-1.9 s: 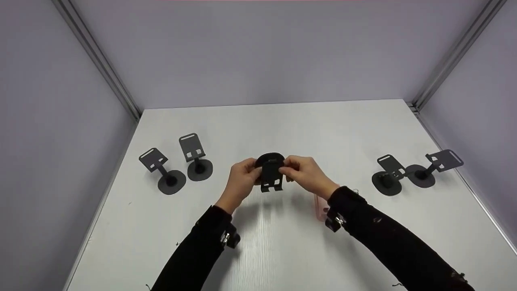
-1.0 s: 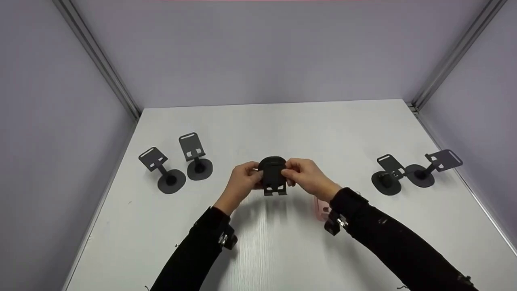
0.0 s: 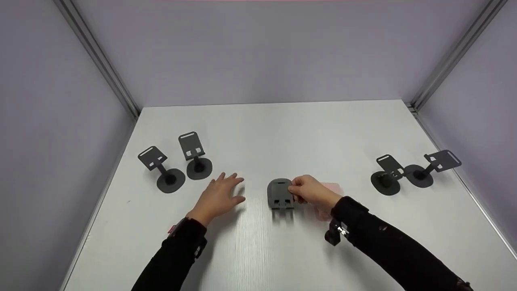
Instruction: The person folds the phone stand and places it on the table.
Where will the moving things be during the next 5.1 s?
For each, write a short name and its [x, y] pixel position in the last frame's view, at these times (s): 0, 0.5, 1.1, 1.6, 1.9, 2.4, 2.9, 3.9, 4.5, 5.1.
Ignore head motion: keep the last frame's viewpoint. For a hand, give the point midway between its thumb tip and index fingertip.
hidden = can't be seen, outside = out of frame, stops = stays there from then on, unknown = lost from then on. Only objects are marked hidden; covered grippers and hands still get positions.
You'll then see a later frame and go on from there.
dark gray phone stand with round base: [280, 194] [279, 203] stops
left hand: [242, 189] [233, 196] [229, 198] stops
right hand: [291, 192] [289, 201] [289, 206] [292, 206] [297, 194] [333, 172] [364, 163] [386, 161] [379, 156] [376, 154]

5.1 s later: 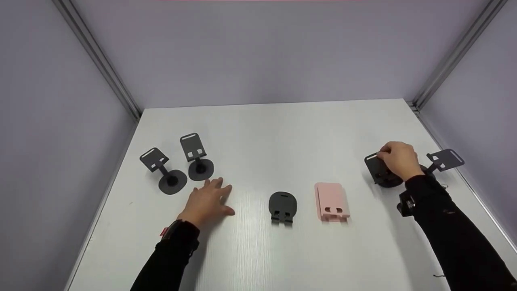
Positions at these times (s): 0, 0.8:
dark gray phone stand with round base: [381, 171] [359, 160]
right hand: [378, 153] [358, 151]

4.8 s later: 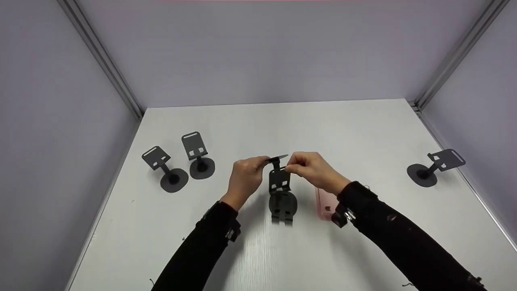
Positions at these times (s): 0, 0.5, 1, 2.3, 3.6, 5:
right hand: [286, 171] [286, 170] [282, 167] [282, 183] stops

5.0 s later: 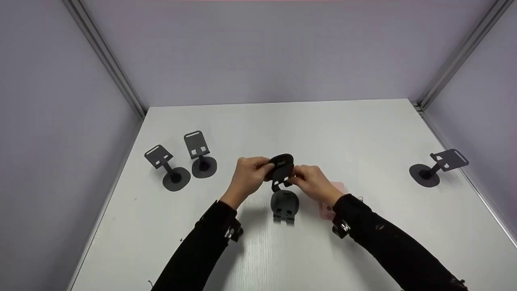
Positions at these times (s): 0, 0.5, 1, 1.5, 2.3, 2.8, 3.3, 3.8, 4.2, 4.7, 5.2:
dark gray phone stand with round base: [280, 171] [279, 171] [276, 173] [264, 177] [245, 196] [239, 203] stops
left hand: [274, 166] [274, 168] [270, 167] [258, 167] [237, 185] [232, 193] [225, 195] [221, 196] [216, 195] stops
right hand: [286, 180] [285, 182] [285, 188] [285, 190] [310, 178] [323, 174] [330, 172] [337, 167] [358, 156] [408, 151] [444, 156]

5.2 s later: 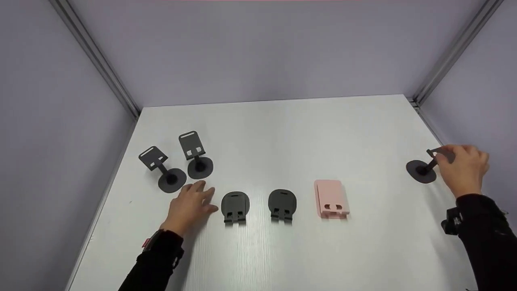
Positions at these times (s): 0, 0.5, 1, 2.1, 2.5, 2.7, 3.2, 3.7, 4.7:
purplish gray phone stand with round base: [432, 164] [432, 164] [434, 163] [410, 168] [409, 167] [407, 168] [398, 171] [393, 174] [397, 182]
right hand: [441, 152] [452, 159] [436, 160] [425, 161] [422, 155] [423, 157] [409, 155] [393, 154] [394, 159]

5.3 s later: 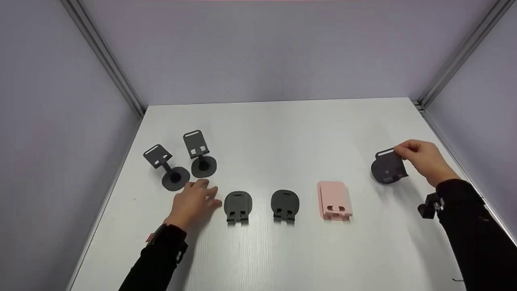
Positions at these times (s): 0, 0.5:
purplish gray phone stand with round base: [389, 166] [360, 155]
left hand: [217, 198] [230, 179]
right hand: [393, 150] [372, 140]

